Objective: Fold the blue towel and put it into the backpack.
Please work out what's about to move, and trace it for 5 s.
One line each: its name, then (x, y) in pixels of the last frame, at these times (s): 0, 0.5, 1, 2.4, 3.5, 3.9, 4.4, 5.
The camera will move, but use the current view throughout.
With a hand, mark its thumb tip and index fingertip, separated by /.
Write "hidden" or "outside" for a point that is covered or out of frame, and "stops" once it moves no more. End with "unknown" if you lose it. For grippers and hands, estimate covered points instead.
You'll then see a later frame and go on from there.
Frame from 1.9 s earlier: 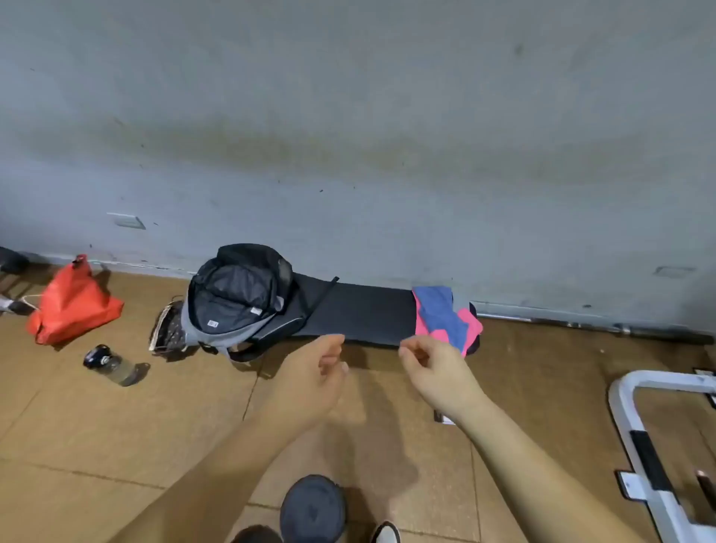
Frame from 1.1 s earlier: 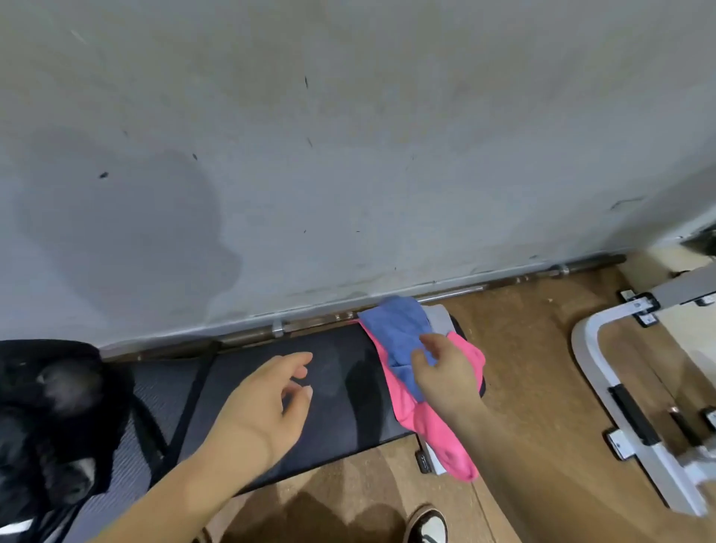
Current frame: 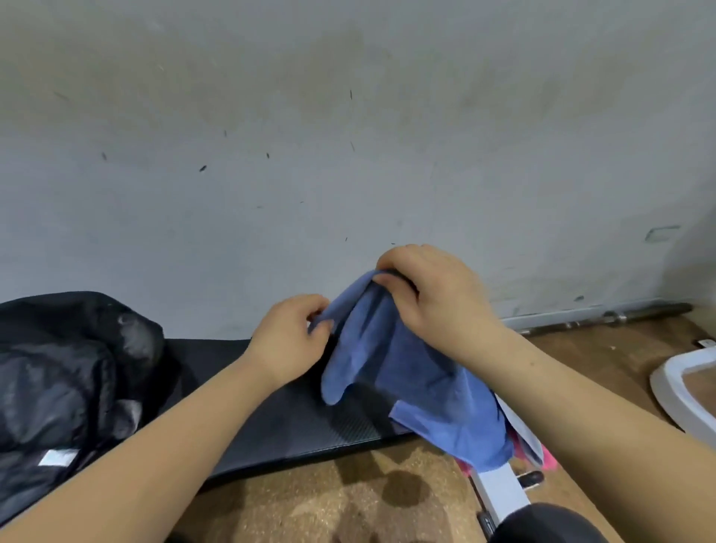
blue towel: (416, 375) (361, 429) (358, 421) (330, 436) (302, 415) (294, 410) (292, 437) (294, 444)
left hand: (323, 321)/(330, 323) (267, 393)/(260, 402) (262, 398)/(260, 405) (298, 362)/(312, 361) (214, 334)/(217, 333) (216, 356)/(194, 378) (270, 361)/(260, 371) (269, 366)/(272, 362)
right hand: (385, 271)/(385, 276) (366, 351)/(378, 364) (356, 366)/(383, 370) (315, 339)/(326, 349) (319, 354)/(326, 362) (301, 333)/(308, 344) (288, 353)/(281, 354) (277, 367)/(278, 368)

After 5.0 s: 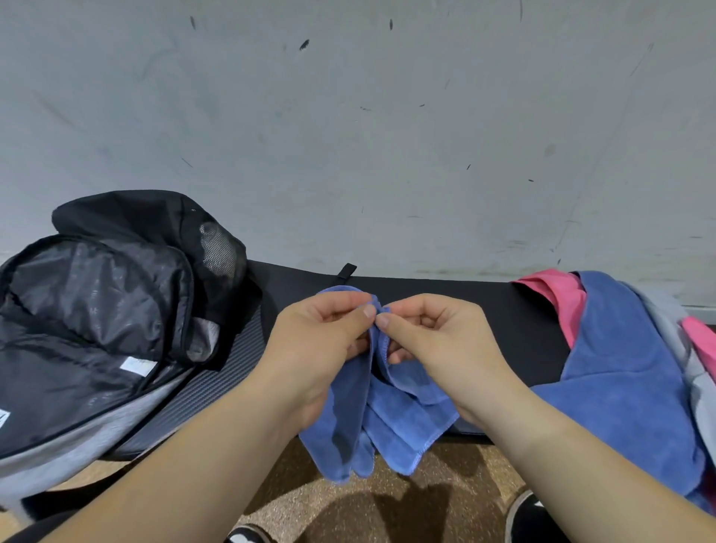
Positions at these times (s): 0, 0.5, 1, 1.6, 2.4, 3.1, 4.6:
blue towel: (375, 403) (376, 405) (377, 407) (384, 449) (355, 401) (378, 416) (388, 367)
left hand: (373, 314)/(375, 310) (375, 315)/(384, 316) (381, 324)/(377, 324) (340, 324)/(336, 326) (266, 289)/(268, 293) (280, 305)/(282, 308) (305, 275)/(307, 278)
right hand: (384, 318)/(384, 319) (392, 317)/(386, 321) (409, 337)/(377, 318) (394, 419)/(434, 398) (461, 389)/(501, 386) (519, 368)/(514, 373) (487, 279)/(487, 289)

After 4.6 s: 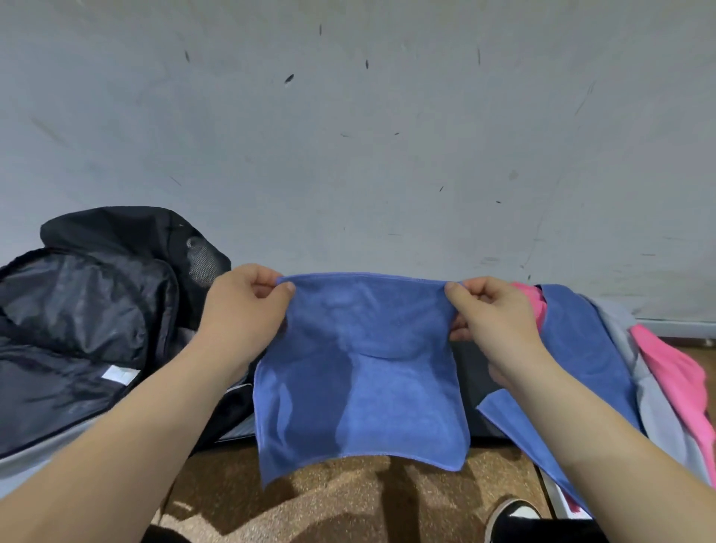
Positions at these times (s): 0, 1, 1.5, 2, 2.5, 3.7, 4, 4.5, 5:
blue towel: (361, 369) (355, 401) (354, 394) (375, 462) (367, 388) (374, 372) (375, 372) (373, 373) (378, 383)
left hand: (284, 284)/(286, 286) (356, 317)/(357, 308) (312, 297)/(319, 291) (299, 317)/(311, 322) (312, 291)/(318, 290) (330, 402)/(334, 401) (337, 327)/(341, 319) (333, 347)/(335, 337) (348, 370)/(340, 371)
right hand: (451, 287)/(452, 297) (385, 327)/(363, 313) (412, 336)/(386, 316) (407, 323)/(394, 331) (406, 298)/(416, 293) (408, 415)/(421, 412) (412, 338)/(419, 326) (416, 350)/(412, 335) (404, 354)/(418, 358)

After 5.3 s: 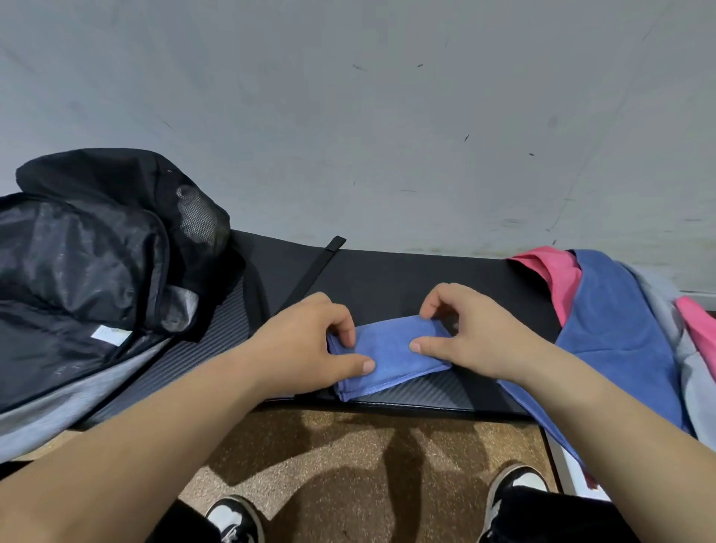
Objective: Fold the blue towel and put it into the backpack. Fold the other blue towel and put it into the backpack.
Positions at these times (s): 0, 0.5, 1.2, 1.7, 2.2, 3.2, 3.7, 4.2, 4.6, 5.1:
blue towel: (389, 354) (374, 346) (224, 319) (5, 342) (66, 373) (142, 339) stops
black and gray backpack: (92, 291) (92, 291) (92, 291) (92, 291) (101, 299) (198, 251) stops
left hand: (367, 365)/(347, 346) (351, 338)/(362, 288) (203, 311)/(217, 312) outside (49, 352)/(15, 373) (144, 269)/(157, 280) (385, 277)/(390, 293) (483, 317)/(489, 330) (483, 337)/(487, 352) (505, 348)/(510, 362)
right hand: (413, 345)/(422, 320) (365, 353)/(374, 333) (243, 292)/(258, 322) (98, 327)/(110, 282) (153, 266)/(172, 279) (178, 315)/(179, 284) (449, 287)/(441, 291) (570, 332)/(604, 340) (658, 314)/(667, 300) (681, 303)/(687, 281)

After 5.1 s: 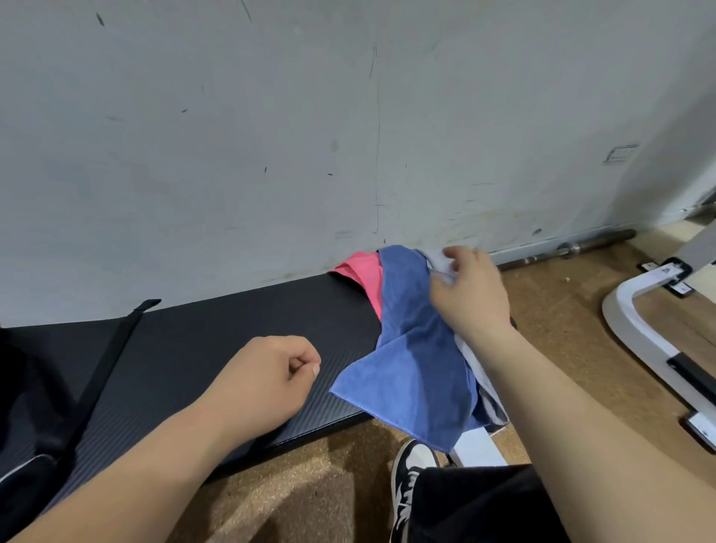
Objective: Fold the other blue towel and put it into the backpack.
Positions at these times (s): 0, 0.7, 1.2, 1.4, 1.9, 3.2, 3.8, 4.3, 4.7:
blue towel: (412, 353) (375, 369) (243, 339) (233, 347) (210, 379) (154, 409) (177, 401) (136, 399) (176, 420)
left hand: (311, 364)/(317, 375) (334, 319)/(314, 278) (164, 263)/(184, 260) (147, 259)/(164, 268) (134, 391)/(152, 391) (80, 392)/(75, 393) (120, 382)/(109, 381) outside (132, 370)/(144, 336)
right hand: (439, 276)/(441, 257) (319, 281)/(321, 288) (345, 319)/(355, 314) (359, 307)/(370, 315) (201, 396)/(164, 362) (113, 384)/(104, 393) (150, 365)/(171, 373) (195, 342)/(236, 339) (179, 363)/(171, 374)

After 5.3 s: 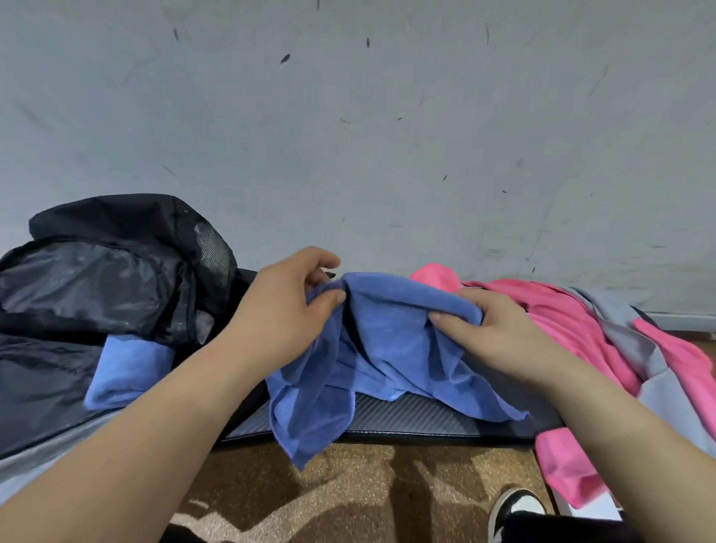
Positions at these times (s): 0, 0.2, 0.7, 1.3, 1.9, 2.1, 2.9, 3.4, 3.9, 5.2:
blue towel: (375, 347) (382, 353) (374, 369) (370, 376) (357, 375) (361, 377) (311, 419) (340, 382) (325, 377) (400, 383)
left hand: (338, 290)/(338, 273) (326, 296)/(327, 293) (359, 315)/(373, 319) (370, 316)/(384, 311) (368, 320)/(376, 308) (363, 315)/(379, 310) (246, 300)/(260, 310) (270, 293)/(282, 296) (262, 274)/(275, 273) (275, 289)/(280, 290)
right hand: (436, 319)/(452, 333) (439, 309)/(440, 306) (396, 308)/(392, 326) (386, 311)/(378, 306) (395, 343)/(360, 304) (394, 332)/(373, 293) (412, 400)/(418, 395) (481, 332)/(477, 325) (444, 352)/(446, 334) (531, 299)/(525, 304)

